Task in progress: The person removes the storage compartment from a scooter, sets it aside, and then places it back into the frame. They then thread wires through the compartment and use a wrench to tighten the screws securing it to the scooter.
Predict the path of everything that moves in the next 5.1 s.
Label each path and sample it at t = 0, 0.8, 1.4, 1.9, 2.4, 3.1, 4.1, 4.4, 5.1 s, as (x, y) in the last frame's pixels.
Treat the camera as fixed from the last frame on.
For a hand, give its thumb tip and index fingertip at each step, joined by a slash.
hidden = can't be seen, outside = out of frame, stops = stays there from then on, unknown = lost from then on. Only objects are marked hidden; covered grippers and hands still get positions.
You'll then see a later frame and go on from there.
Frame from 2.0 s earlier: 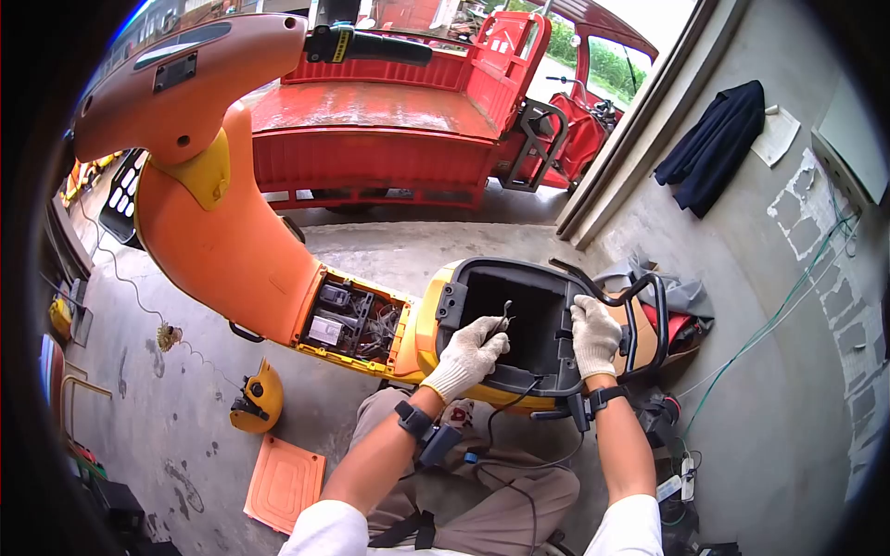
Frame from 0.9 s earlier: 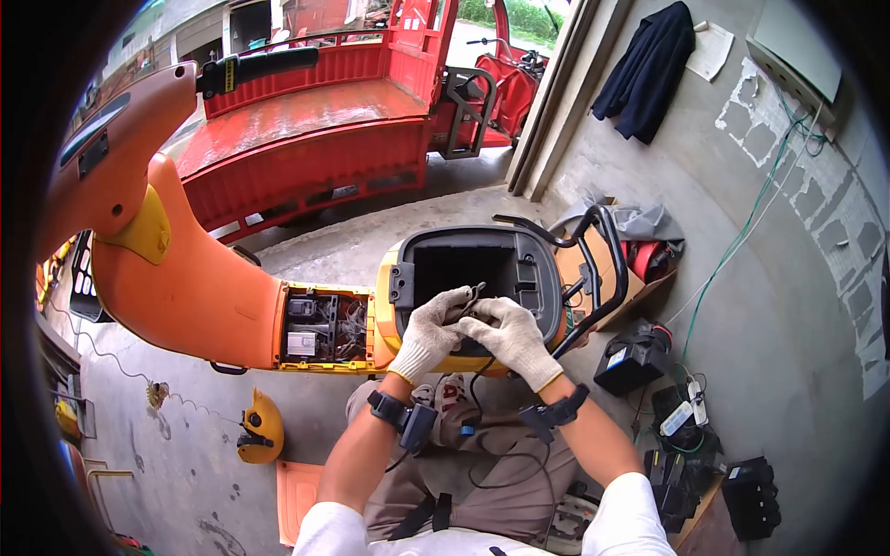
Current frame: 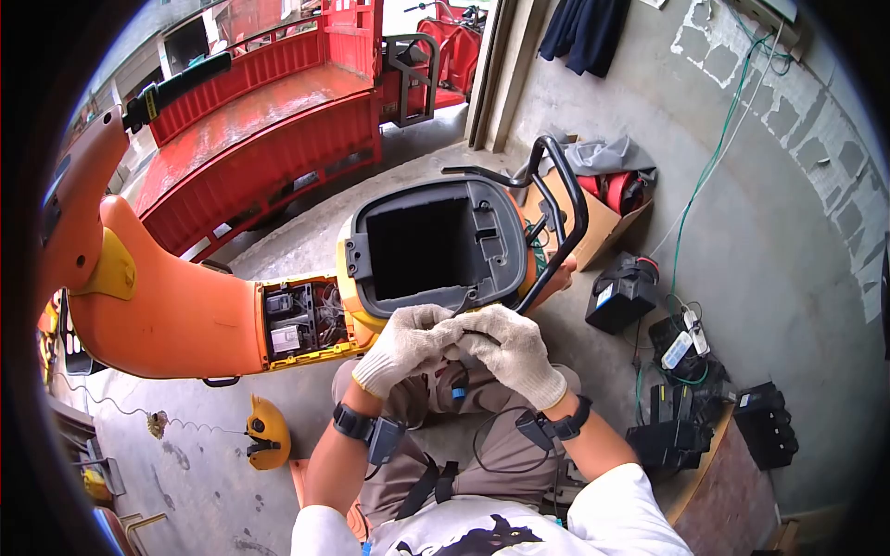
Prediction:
metal wrench: (462, 306) (456, 282) (416, 248) (414, 248) (415, 246) (423, 290) (519, 273) (484, 276) (521, 274)
left hand: (458, 325)/(457, 331) (457, 297)/(463, 302) (416, 261)/(413, 252) (415, 260)/(412, 251) (415, 260)/(412, 252) (435, 294)/(446, 286) (439, 290)/(424, 298) stops
right hand: (464, 337)/(461, 321) (497, 309)/(498, 292) (508, 262)/(505, 261) (502, 261)/(500, 257) (501, 259)/(502, 256) (450, 331)/(450, 320) (529, 279)/(534, 307) (477, 278)/(462, 289) (534, 278)/(535, 300)

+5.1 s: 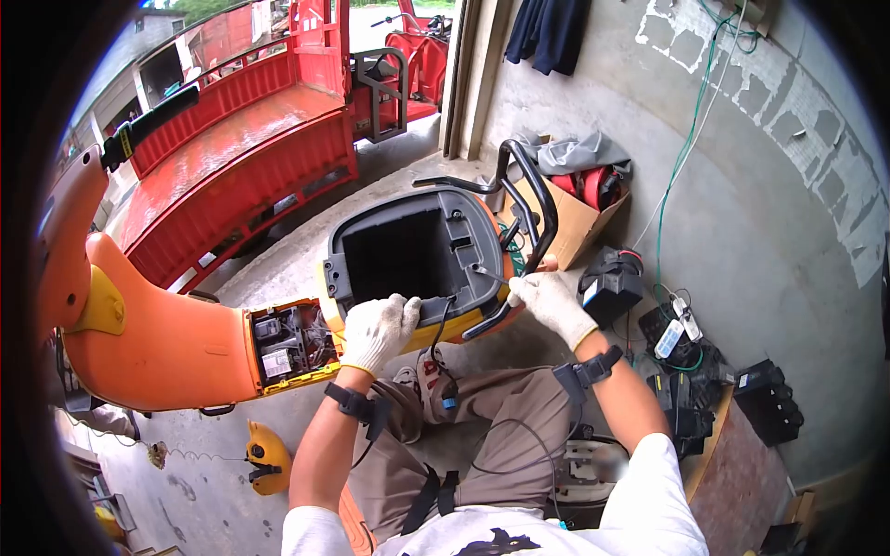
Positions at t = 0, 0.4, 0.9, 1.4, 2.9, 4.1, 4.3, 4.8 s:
metal wrench: (498, 279) (490, 290) (457, 295) (500, 277) (500, 278) (494, 283) (488, 284) (450, 283)
left hand: (416, 302)/(401, 314) (417, 301)/(398, 317) (415, 302)/(401, 313) (416, 301)/(401, 313) (415, 303)/(406, 306) (395, 541)/(417, 548) (380, 323)/(389, 307) (399, 311)/(393, 321)
right hand: (511, 282)/(515, 303) (499, 296)/(497, 329) (455, 315)/(440, 323) (511, 278)/(520, 303) (510, 281)/(522, 307) (505, 285)/(511, 316) (500, 290)/(507, 322) (439, 269)/(422, 279)

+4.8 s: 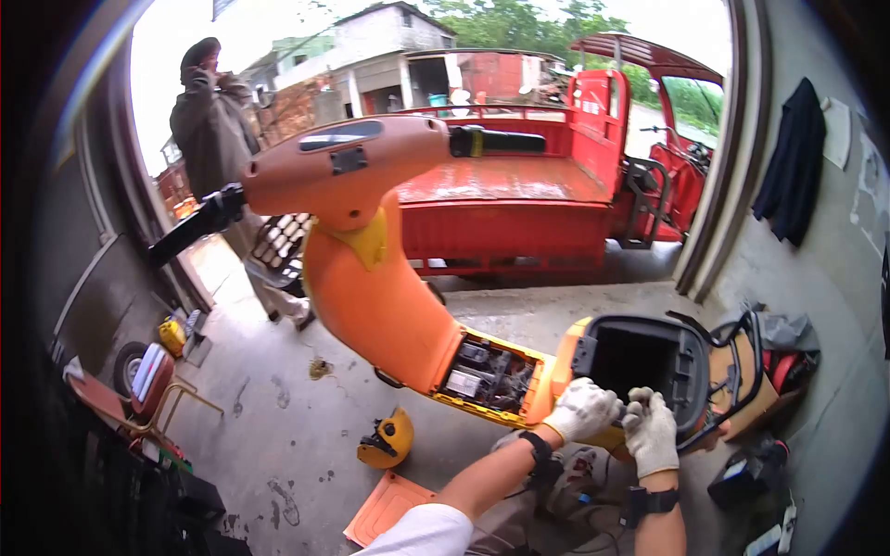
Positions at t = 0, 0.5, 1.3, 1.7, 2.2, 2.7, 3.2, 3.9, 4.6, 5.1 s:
metal wrench: (663, 404) (693, 421) (668, 402) (692, 420) (695, 414) (675, 420) (675, 416) (669, 454) (688, 423) (690, 417)
left hand: (615, 406)/(605, 411) (619, 403)/(616, 401) (619, 403)/(616, 401) (618, 402)/(614, 400) (615, 402)/(611, 403) (616, 401)/(608, 406) (619, 405)/(606, 411) (625, 396)/(609, 405) stops
right hand: (661, 390)/(648, 391) (700, 426)/(689, 447) (658, 393)/(644, 395) (696, 433)/(680, 450) (705, 421)/(704, 444) (674, 429)/(660, 450) (662, 415)/(650, 416) (651, 472)/(644, 473) (685, 442)/(680, 438) (697, 416)/(690, 442)

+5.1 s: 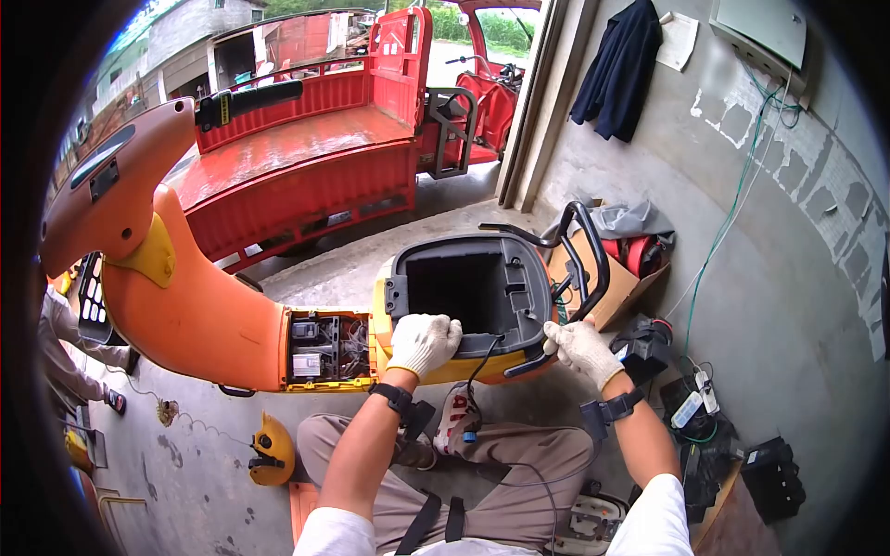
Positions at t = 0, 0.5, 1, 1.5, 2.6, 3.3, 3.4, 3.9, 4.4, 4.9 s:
metal wrench: (540, 325) (544, 322) (521, 332) (522, 321) (521, 335) (539, 334) (542, 334) (550, 322) (543, 321) (529, 328)
right hand: (547, 323)/(551, 351) (550, 320)/(558, 349) (522, 338)/(504, 348) (510, 335)/(499, 332) (525, 344)/(520, 367) (574, 342)/(560, 354) (580, 339)/(565, 352) (569, 333)/(565, 352) (552, 325)/(557, 344) (531, 338)/(522, 360)

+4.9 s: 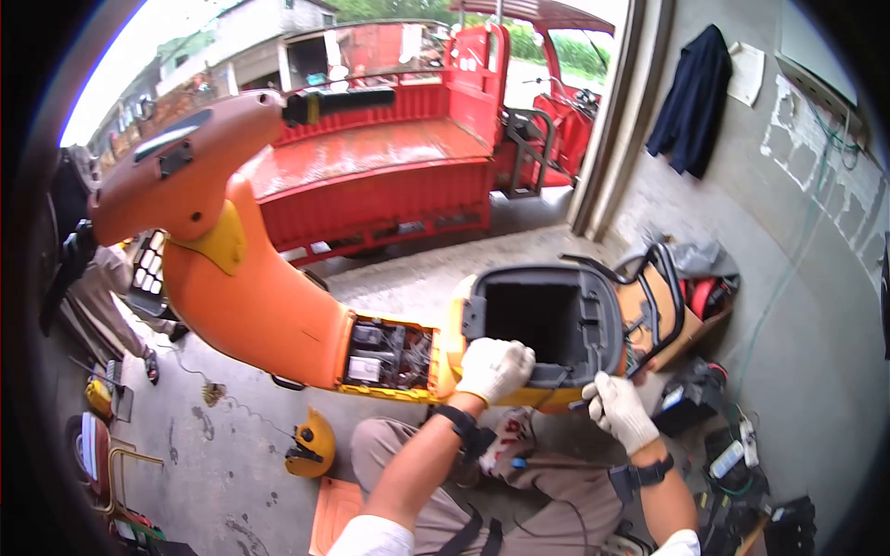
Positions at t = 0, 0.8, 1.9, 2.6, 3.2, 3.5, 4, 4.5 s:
metal wrench: (599, 364) (611, 363) (616, 357) (593, 358) (617, 360) (603, 367) (597, 366) (615, 358)
right hand: (600, 374)/(588, 395) (622, 377)/(608, 390) (628, 359)/(637, 383) (570, 370)/(558, 371) (626, 362)/(627, 386) (606, 377)/(593, 407) (582, 387)/(574, 395) (622, 359)/(626, 384)

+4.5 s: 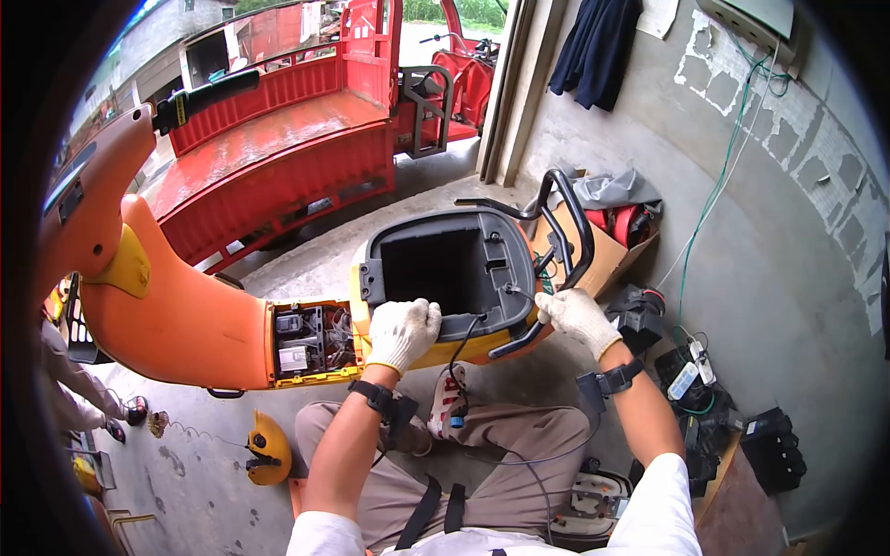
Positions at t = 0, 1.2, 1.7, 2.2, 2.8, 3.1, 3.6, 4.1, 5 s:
metal wrench: (528, 296) (529, 300) (531, 298) (527, 297) (486, 305) (485, 306) (524, 313) (536, 295) (524, 294)
right hand: (535, 297)/(546, 322) (540, 306)/(541, 333) (544, 308)/(548, 322) (543, 301)/(554, 322) (479, 302)/(465, 307) (475, 307)/(460, 313) (550, 329)/(536, 337) (546, 307)/(537, 308) (529, 296)/(537, 321)

